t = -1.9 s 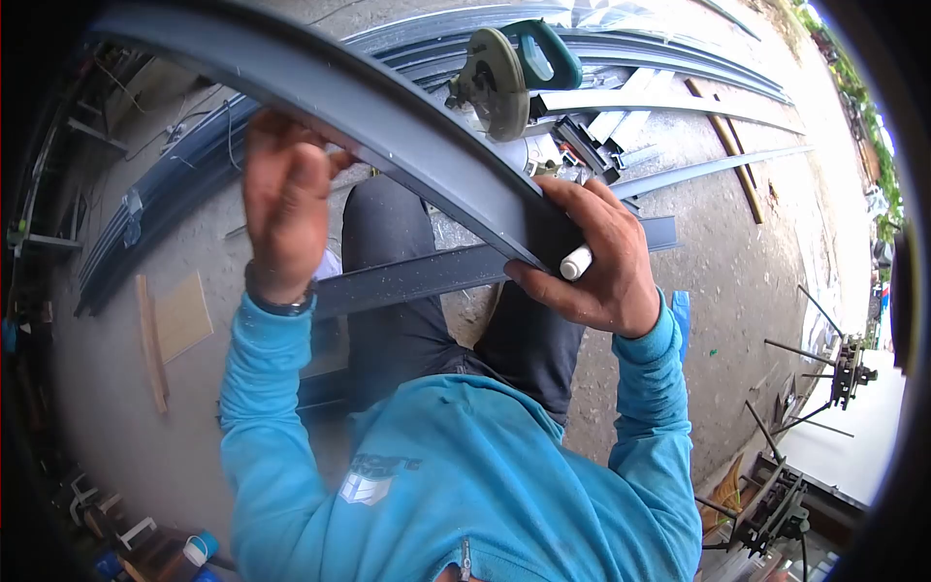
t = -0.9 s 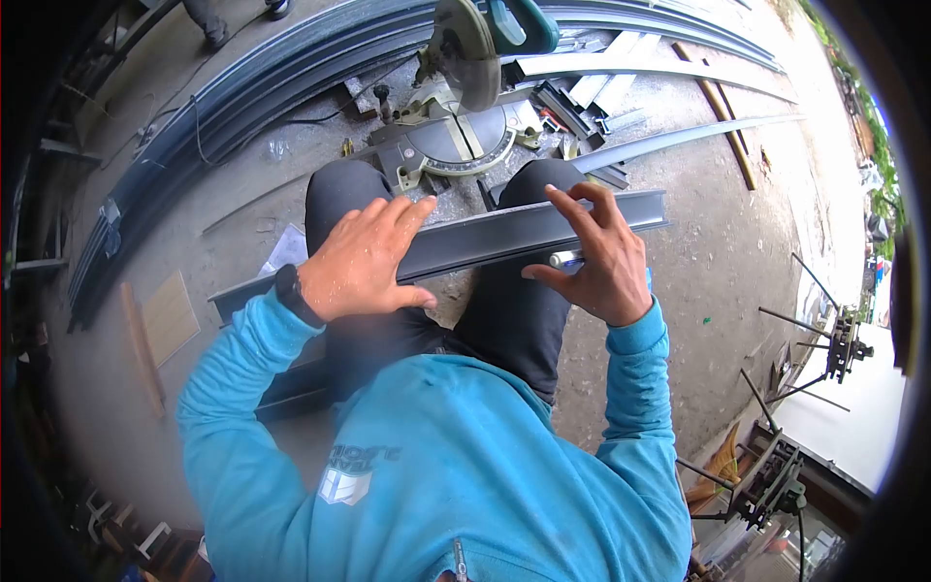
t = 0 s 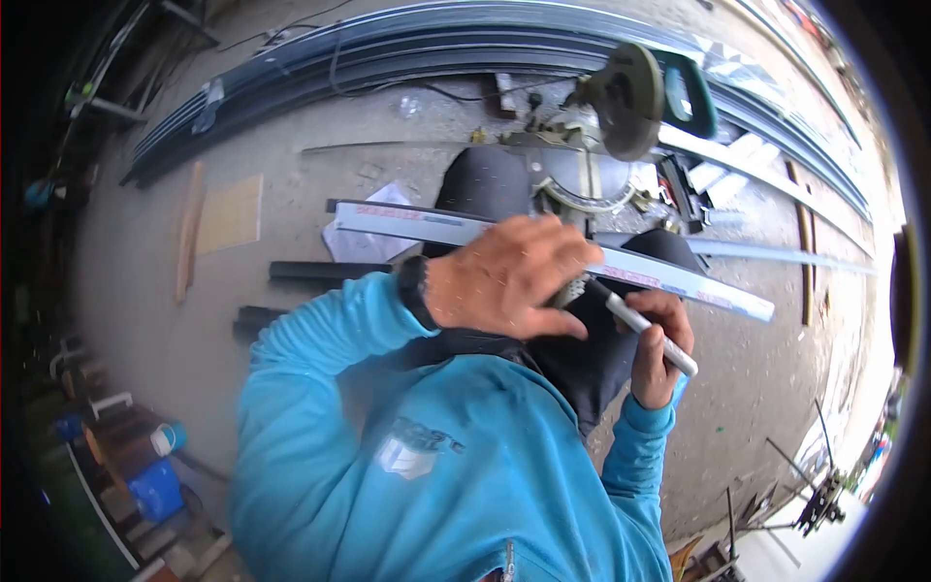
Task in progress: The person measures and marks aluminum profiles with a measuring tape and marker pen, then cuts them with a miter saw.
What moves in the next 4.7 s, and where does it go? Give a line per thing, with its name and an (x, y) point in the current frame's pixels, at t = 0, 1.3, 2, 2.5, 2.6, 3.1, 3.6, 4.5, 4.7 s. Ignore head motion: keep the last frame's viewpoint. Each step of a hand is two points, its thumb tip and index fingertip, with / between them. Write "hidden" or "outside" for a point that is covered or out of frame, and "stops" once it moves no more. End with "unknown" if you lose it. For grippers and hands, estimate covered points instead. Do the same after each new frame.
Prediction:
dark aluminum profile with white label film: (560, 255) (537, 242) (536, 244) (570, 253) (576, 257) (573, 259) stops
dark aluminum profile with white label film: (553, 239) (528, 231) (528, 233) (570, 232) (579, 238) stops
white marker pen: (644, 329) (707, 304) (685, 290) (676, 311) (655, 308) (635, 309) stops
left hand: (573, 331)/(598, 255) (555, 245)/(551, 231) (545, 253)/(540, 236) (521, 251)/(536, 238) (526, 255)/(545, 238) stops
right hand: (654, 324)/(633, 302) (709, 266)/(703, 251) (681, 252)/(682, 243) (656, 270)/(668, 265) (633, 267)/(648, 265) (601, 260)/(616, 281) stops

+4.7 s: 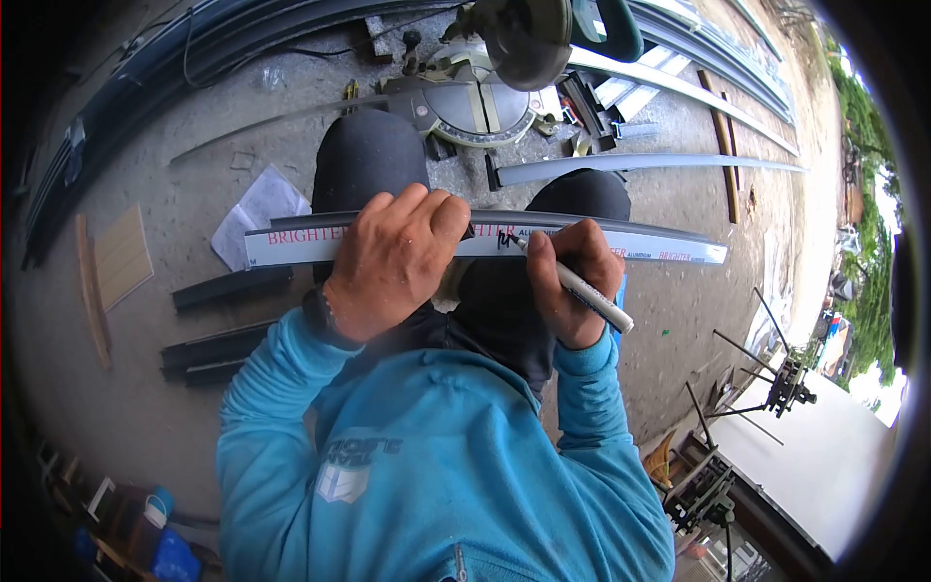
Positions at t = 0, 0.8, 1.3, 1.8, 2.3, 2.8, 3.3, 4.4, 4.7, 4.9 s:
dark aluminum profile with white label film: (484, 242) (488, 242) (490, 240) (498, 241) (515, 240) stops
dark aluminum profile with white label film: (484, 217) (489, 217) (492, 217) (501, 217) (517, 217) stops
white marker pen: (577, 287) (590, 290) (598, 291) (622, 287) (629, 286) (634, 286) (638, 288) (662, 283) stops
left hand: (430, 247)/(448, 224) (431, 248)/(448, 223) (435, 245)/(452, 220) (438, 245)/(453, 222) (443, 245)/(456, 220) stops
right hand: (534, 236)/(553, 257) (547, 240)/(564, 260) (558, 237)/(574, 259) (586, 236)/(598, 255) (592, 241)/(608, 264) (600, 238)/(610, 259) (605, 241)/(616, 261) (634, 240)/(641, 260) stops

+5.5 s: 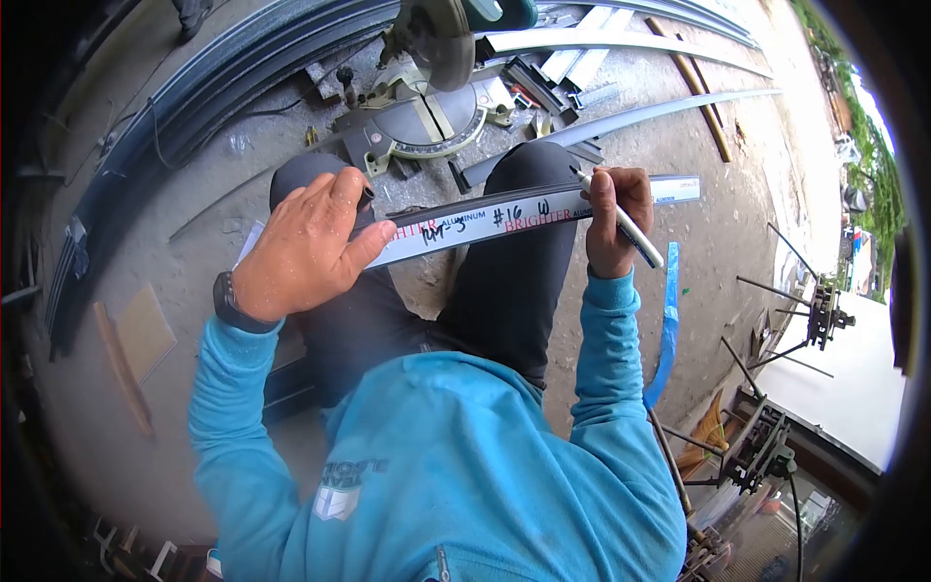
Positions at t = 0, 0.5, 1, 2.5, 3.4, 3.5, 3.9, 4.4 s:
dark aluminum profile with white label film: (451, 230) (470, 257) (500, 270) (433, 213) stops
dark aluminum profile with white label film: (448, 210) (460, 231) (487, 250) (435, 235) stops
white marker pen: (623, 221) (632, 240) (637, 211) (510, 257) (538, 256) (532, 256) (544, 246) (544, 245)
black marker cap: (365, 196) (381, 217) (405, 267) (417, 233) stops
left hand: (382, 231)/(358, 193) (388, 275)/(373, 220) (428, 323)/(418, 284) (391, 248)/(403, 225) stops
right hand: (597, 174)/(601, 183) (640, 200)/(633, 202) (645, 166)/(637, 173) (457, 226)/(488, 235) (482, 221)/(507, 234) (482, 219)/(509, 234) (494, 210)/(519, 225) (490, 208)/(518, 224)

